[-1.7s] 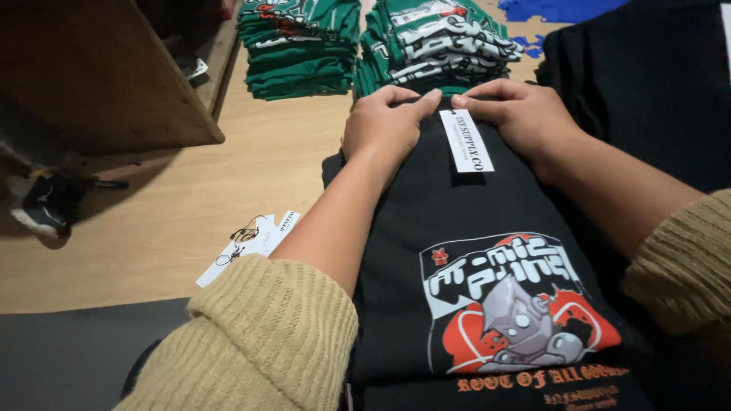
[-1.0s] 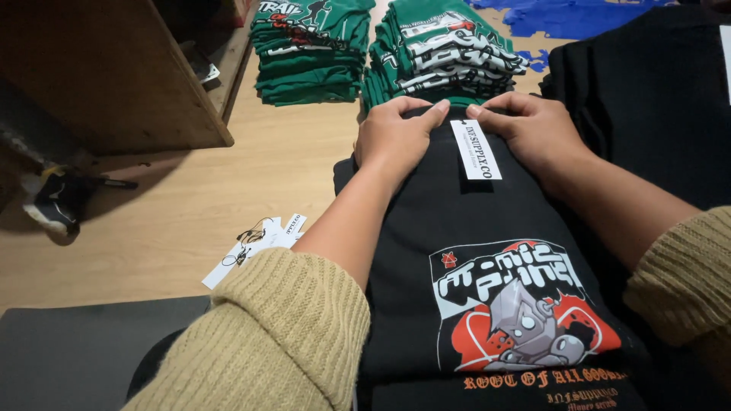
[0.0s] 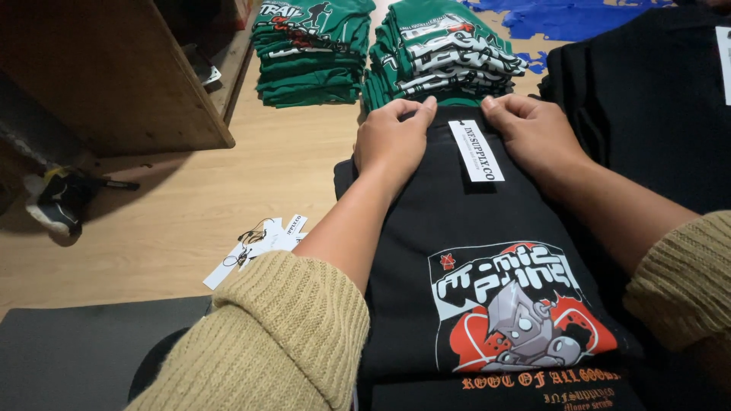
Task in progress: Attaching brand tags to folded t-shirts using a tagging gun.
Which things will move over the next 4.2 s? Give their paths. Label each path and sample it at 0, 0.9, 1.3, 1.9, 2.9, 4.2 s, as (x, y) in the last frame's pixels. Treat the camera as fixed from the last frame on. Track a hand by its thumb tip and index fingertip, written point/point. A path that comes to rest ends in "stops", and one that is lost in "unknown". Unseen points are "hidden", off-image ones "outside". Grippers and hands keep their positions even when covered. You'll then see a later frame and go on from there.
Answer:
left hand: (434, 105)/(424, 114) (396, 124)/(406, 124) (433, 141)/(438, 96) (506, 188)/(475, 117) (486, 160)/(473, 128) (491, 193)/(468, 132)
right hand: (482, 108)/(479, 119) (548, 119)/(523, 120) (522, 149)/(509, 128) (520, 155)/(499, 137) (514, 160)/(489, 143) (507, 162)/(516, 119)

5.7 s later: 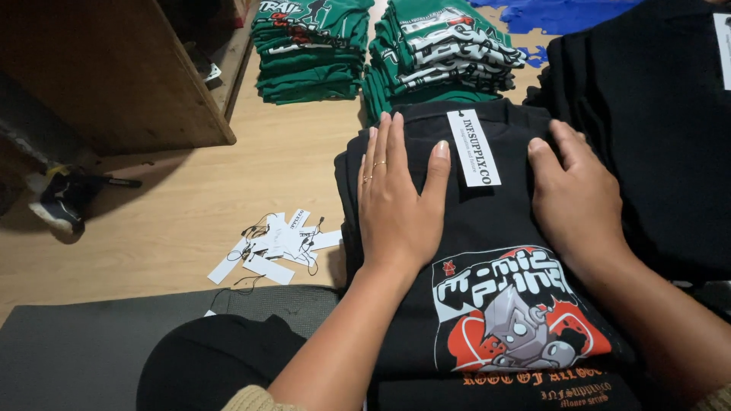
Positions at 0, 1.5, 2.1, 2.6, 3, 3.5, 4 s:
left hand: (441, 153)/(394, 120) (440, 154)/(398, 123) (434, 154)/(397, 123) (432, 156)/(395, 124) (437, 156)/(398, 123) (413, 148)/(382, 121) (394, 110)/(390, 114)
right hand: (538, 147)/(547, 128) (584, 114)/(573, 125) (523, 137)/(508, 123) (523, 137)/(506, 127) (526, 140)/(507, 131) (520, 138)/(511, 112) (512, 113)/(517, 109)

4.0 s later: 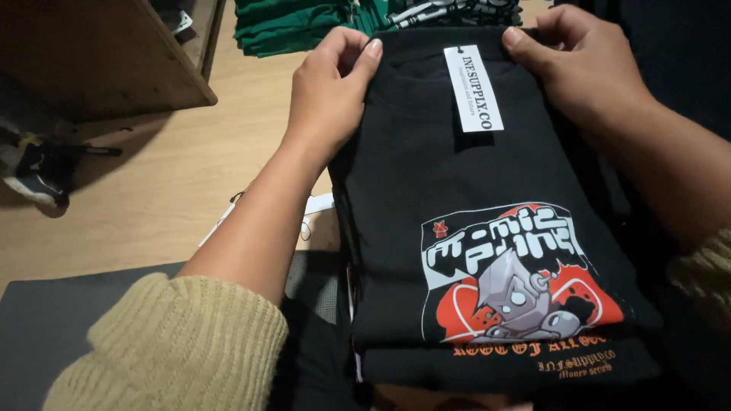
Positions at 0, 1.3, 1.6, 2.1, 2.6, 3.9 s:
white INF.SUPPLY.CO hang tag: (473, 88) (484, 86) (487, 88) (492, 91) (494, 83) (453, 88)
left hand: (374, 50)/(370, 56) (410, 37)/(413, 42) (425, 36)/(410, 51) (422, 36)/(409, 52) (391, 28)/(388, 16) (419, 48)/(455, 50)
right hand: (510, 45)/(517, 40) (474, 33)/(465, 38) (459, 45)/(469, 46) (464, 41)/(469, 49) (544, 11)/(530, 19) (513, 47)/(479, 74)

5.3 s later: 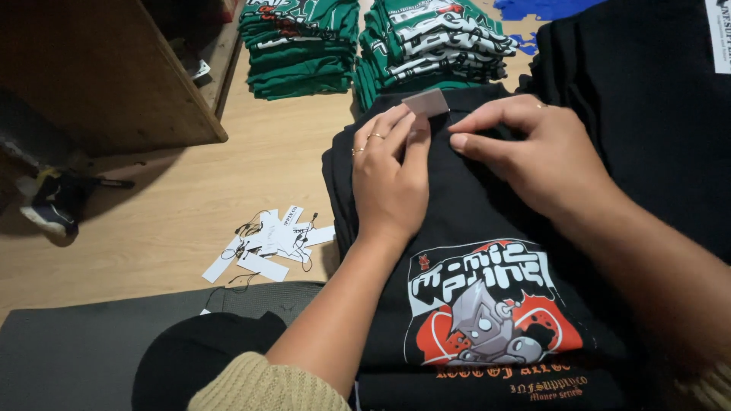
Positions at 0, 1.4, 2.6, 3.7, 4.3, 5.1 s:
white INF.SUPPLY.CO hang tag: (426, 104) (436, 113) (453, 142) (448, 143) (441, 141) (450, 144)
left hand: (422, 135)/(426, 122) (443, 132)/(444, 108) (431, 143)/(445, 112) (428, 142)/(442, 110) (424, 140)/(440, 111) (431, 143)/(442, 109)
right hand: (460, 150)/(460, 135) (456, 147)/(462, 133) (466, 146)/(468, 136) (462, 144)/(478, 136) (455, 142)/(464, 144) (480, 144)/(484, 138)

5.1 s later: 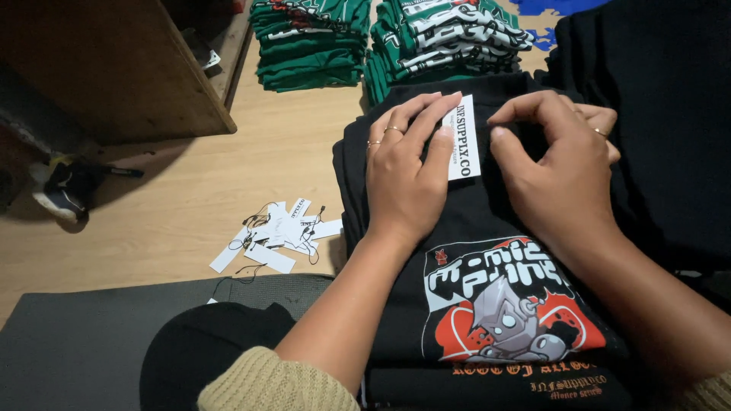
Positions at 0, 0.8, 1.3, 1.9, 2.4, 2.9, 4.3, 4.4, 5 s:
left hand: (446, 135)/(458, 101) (452, 132)/(465, 106) (473, 135)/(458, 99) (441, 148)/(462, 104) (441, 131)/(460, 106) (445, 125)/(461, 107) stops
right hand: (496, 138)/(499, 132) (503, 137)/(498, 127) (518, 123)/(495, 118) (515, 127)/(487, 118) (509, 126)/(485, 125) (485, 135)/(484, 127) (486, 142)/(486, 139) (487, 140)/(486, 143) (482, 140)/(478, 144)

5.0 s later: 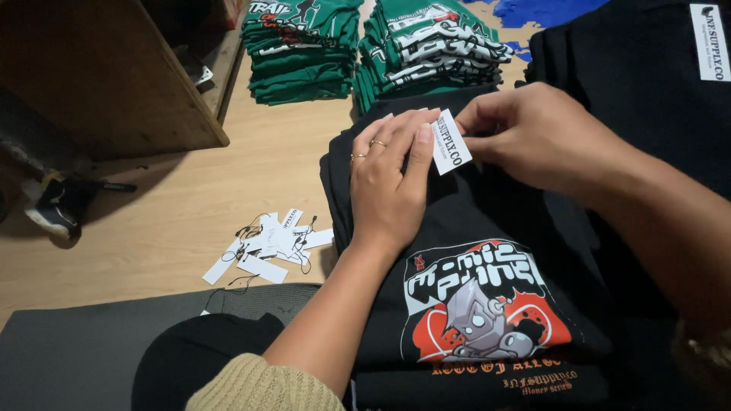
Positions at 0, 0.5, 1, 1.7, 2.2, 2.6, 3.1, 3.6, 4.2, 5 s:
white INF.SUPPLY.CO hang tag: (449, 142) (451, 142) (453, 141) (466, 147) (463, 150) (450, 149) (461, 143) (458, 144) (464, 145) (470, 145)
left hand: (425, 136)/(437, 118) (429, 139)/(437, 115) (428, 121)/(429, 86) (430, 100)/(438, 81) (438, 107)/(438, 103) (430, 87)/(437, 105) (434, 102)/(434, 105) stops
right hand: (462, 148)/(459, 152) (468, 143)/(472, 144) (494, 93)/(489, 83) (459, 107)/(453, 99) (458, 104)/(456, 104) (467, 100)/(457, 101) (461, 100)/(460, 100) (462, 99)/(454, 98) (466, 106)/(455, 102) (467, 103)/(455, 103)

